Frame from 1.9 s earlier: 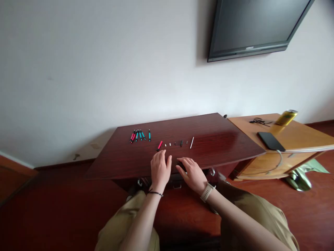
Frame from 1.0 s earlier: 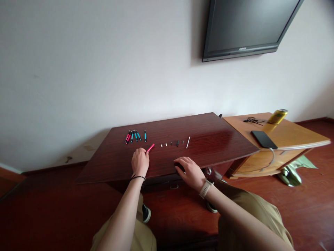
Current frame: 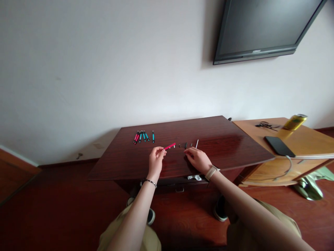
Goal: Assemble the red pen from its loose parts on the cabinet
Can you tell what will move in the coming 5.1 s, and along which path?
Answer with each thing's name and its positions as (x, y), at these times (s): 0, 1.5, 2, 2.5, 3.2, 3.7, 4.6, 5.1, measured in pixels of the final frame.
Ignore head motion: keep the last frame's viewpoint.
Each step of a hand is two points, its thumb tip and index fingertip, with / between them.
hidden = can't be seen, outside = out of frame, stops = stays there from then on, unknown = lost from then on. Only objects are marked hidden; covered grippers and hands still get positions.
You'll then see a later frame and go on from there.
red pen barrel: (169, 146) (161, 150) (161, 149) (165, 146) stops
black pen grip section: (186, 145) (185, 143) (182, 144) (181, 146) (180, 146) (179, 147) (177, 150) (178, 152)
small dark pen tip: (180, 146) (180, 146) hidden hidden (173, 149) (174, 150) (175, 151) (176, 152)
left hand: (163, 150)/(163, 150) (156, 154)/(157, 155) (157, 153)/(157, 154) (164, 149)/(162, 149) (175, 151)/(175, 151) (175, 152)/(175, 152) (176, 154)/(178, 152) (177, 154)/(178, 153)
right hand: (188, 154)/(185, 154) (185, 146)/(185, 135) (181, 148)/(183, 135) (181, 150)/(181, 137) (181, 149)/(176, 141) (177, 152)/(176, 146) (181, 150)/(180, 147) (180, 153)/(179, 152)

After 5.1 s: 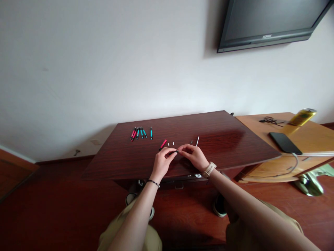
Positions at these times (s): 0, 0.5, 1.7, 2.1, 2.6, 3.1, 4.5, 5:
black pen grip section: (177, 151) (177, 152) (176, 148) (177, 149) (177, 148) (177, 149) (183, 144) (185, 141)
left hand: (176, 154)/(177, 152) (176, 153)/(177, 154) (174, 152)/(170, 145) (172, 148)/(173, 153) (171, 149)/(171, 151) (172, 150)/(173, 152) stops
right hand: (180, 152)/(179, 151) (180, 153)/(178, 152) (182, 149)/(181, 148) (182, 149)/(181, 148) (182, 148)/(182, 148) (182, 148)/(181, 149) (183, 145)/(182, 143) (186, 141)/(185, 136)

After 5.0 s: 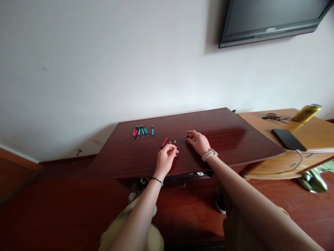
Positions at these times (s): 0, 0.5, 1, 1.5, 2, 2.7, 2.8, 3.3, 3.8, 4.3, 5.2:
red pen barrel: (164, 142) (164, 142) (164, 142) (164, 142) (164, 142) (164, 142) (164, 142) (164, 142) (166, 142) (160, 149) (153, 147)
left hand: (176, 150)/(177, 150) (168, 148)/(169, 145) (176, 150)/(176, 143) (183, 150)/(182, 141) (179, 148)/(176, 137) (178, 148)/(174, 139) (178, 148)/(174, 139) (178, 149)/(176, 142) (177, 151)/(175, 144) (157, 153)/(162, 151) (153, 146)/(151, 146)
right hand: (188, 139)/(187, 134) (190, 142)/(188, 132) (198, 151)/(195, 141) (197, 154)/(193, 144) (197, 154)/(193, 144) (197, 154)/(193, 146) stops

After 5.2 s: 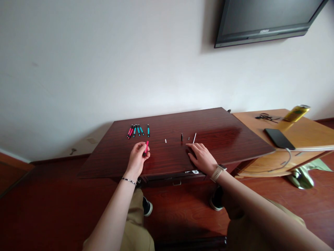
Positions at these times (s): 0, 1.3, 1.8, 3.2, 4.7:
red pen barrel: (147, 146) (164, 134) (165, 137) (171, 147) (156, 144)
left hand: (147, 145)/(146, 145) (165, 136)/(165, 132) (166, 139)/(166, 136) (175, 148)/(174, 149) (154, 135)/(154, 146)
right hand: (190, 153)/(186, 146) (190, 153)/(186, 147) (190, 153)/(186, 147) (188, 154)/(184, 150) (178, 159)/(172, 150)

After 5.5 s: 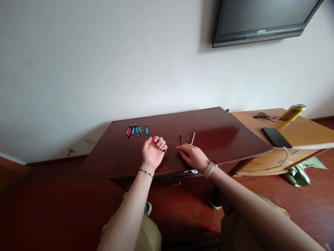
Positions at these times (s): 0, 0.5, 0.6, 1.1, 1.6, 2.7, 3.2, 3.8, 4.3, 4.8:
red pen barrel: (158, 144) (157, 142) (157, 143) (158, 143) (161, 144) (168, 143) stops
left hand: (153, 136)/(154, 143) (154, 138)/(157, 137) (156, 139)/(158, 136) (156, 137)/(158, 133) (162, 138)/(163, 134) (172, 143)/(174, 143) (173, 145)/(176, 145) (173, 145)/(175, 145) (169, 145)/(172, 145) (169, 146)/(171, 145)
right hand: (182, 152)/(176, 150) (192, 143)/(191, 132) (192, 143)/(191, 133) (190, 142)/(190, 134) (187, 141)/(188, 135) (191, 135)/(191, 133) (198, 136)/(198, 134) (198, 138)/(195, 136) (194, 137)/(196, 139) (198, 142)/(199, 144)

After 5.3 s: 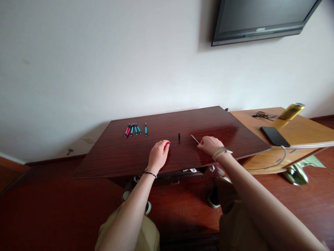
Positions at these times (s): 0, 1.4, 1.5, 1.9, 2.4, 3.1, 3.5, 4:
red pen barrel: (167, 144) (172, 149) (172, 149) (173, 151) (173, 151) (173, 151) (171, 147) (171, 147)
white ink refill: (196, 139) (176, 139) (178, 139) (181, 141) (181, 141) (180, 141) (180, 139) (180, 137)
left hand: (168, 145)/(170, 144) (175, 150)/(176, 153) (175, 150)/(176, 154) (176, 151)/(176, 155) (176, 151)/(176, 156) (176, 152)/(176, 155) (174, 148)/(175, 152) (175, 146)/(175, 149)
right hand: (200, 147)/(202, 148) (182, 142)/(179, 130) (186, 140)/(183, 127) (191, 136)/(184, 125) (189, 136)/(182, 128) (184, 139)/(177, 134) (183, 140)/(176, 135) (176, 147)/(170, 141)

